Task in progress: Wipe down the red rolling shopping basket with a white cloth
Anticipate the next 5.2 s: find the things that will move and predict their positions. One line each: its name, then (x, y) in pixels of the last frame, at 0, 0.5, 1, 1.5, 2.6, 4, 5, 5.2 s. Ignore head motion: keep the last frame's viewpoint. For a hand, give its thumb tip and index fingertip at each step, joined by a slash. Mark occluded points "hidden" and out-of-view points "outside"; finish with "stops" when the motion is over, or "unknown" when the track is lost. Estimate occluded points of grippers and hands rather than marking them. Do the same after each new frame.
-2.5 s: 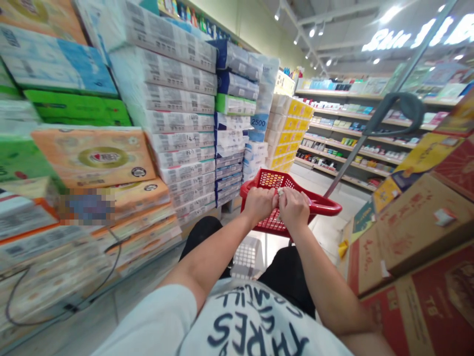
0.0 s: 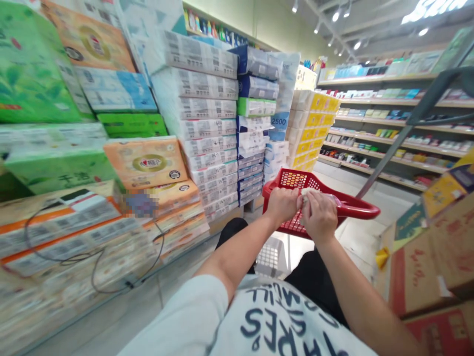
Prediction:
white cloth: (305, 196) (305, 198) (307, 198) (309, 198) (309, 203) (312, 202) (314, 203) (321, 206)
right hand: (308, 200)/(306, 191) (309, 198)/(307, 193) (310, 197)/(307, 193) (313, 195)/(311, 192) (315, 198)/(313, 192) (316, 194)/(314, 194) (321, 197)/(319, 192) (327, 194)/(327, 197)

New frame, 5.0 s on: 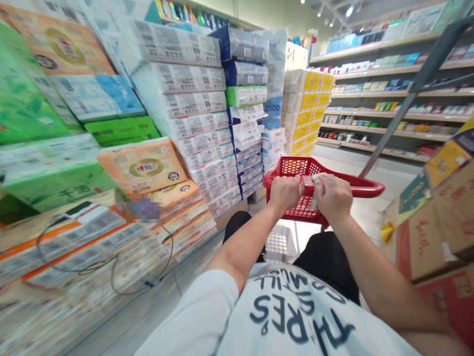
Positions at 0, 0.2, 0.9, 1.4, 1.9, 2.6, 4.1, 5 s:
red rolling shopping basket: (307, 191) (307, 192) (308, 189) (308, 192) (303, 191) (299, 190) (302, 174) (304, 181)
white cloth: (315, 188) (323, 191) (324, 190) (329, 197) (319, 196) (305, 194) (308, 173) hidden
left hand: (304, 183)/(298, 180) (304, 184)/(298, 180) (300, 182)/(297, 175) (299, 174)/(300, 164) (297, 174)/(300, 171) (294, 173)/(298, 171) (308, 170)/(303, 170) (288, 178)/(286, 185)
right hand: (321, 182)/(319, 176) (327, 177)/(328, 181) (332, 181)/(331, 174) (338, 181)/(341, 186) unknown

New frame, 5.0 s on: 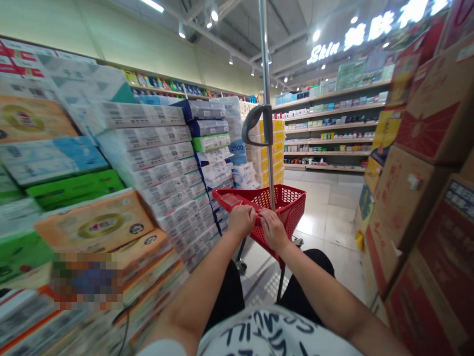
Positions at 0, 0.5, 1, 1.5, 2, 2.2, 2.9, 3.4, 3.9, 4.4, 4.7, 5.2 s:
red rolling shopping basket: (267, 210) (270, 213) (276, 211) (274, 212) (273, 211) (273, 212) (275, 211) (276, 212) (276, 212) (273, 212) (271, 213) (269, 216)
left hand: (253, 210)/(254, 216) (263, 217)/(263, 220) (266, 215)/(265, 220) (266, 215)/(265, 220) (259, 213)/(261, 218) (261, 216)/(262, 215) (269, 217)/(268, 215) (271, 216)/(268, 216) (271, 211)/(268, 217) (263, 208)/(259, 215) (271, 216)/(266, 214) (266, 217)/(260, 215)
right hand: (263, 219)/(257, 213) (272, 224)/(266, 216) (273, 224)/(268, 214) (272, 223)/(268, 212) (270, 222)/(265, 213) (272, 223)/(267, 213) (275, 223)/(272, 209) (274, 223)/(271, 208) (275, 222)/(270, 209) (282, 213)/(281, 207) (275, 215)/(276, 208) (268, 218)/(270, 210)

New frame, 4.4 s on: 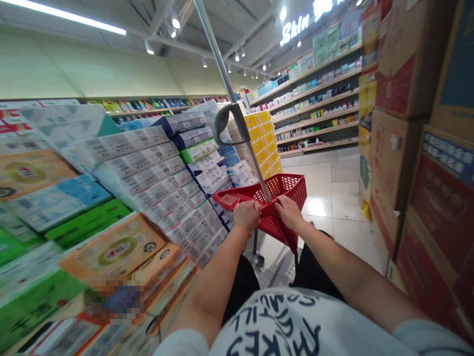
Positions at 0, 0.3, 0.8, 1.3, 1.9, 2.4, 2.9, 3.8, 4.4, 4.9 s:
left hand: (257, 203)/(256, 209) (266, 208)/(262, 207) (261, 210)/(256, 209) (259, 213)/(251, 210) (257, 212)/(246, 211) (259, 209)/(245, 212) (242, 212)/(239, 208) (248, 210)/(245, 213) (255, 214)/(250, 213) (242, 220)/(243, 213)
right hand: (278, 203)/(277, 197) (272, 206)/(272, 199) (265, 211)/(267, 202) (262, 215)/(263, 205) (260, 219)/(260, 207) (269, 224)/(261, 207) stops

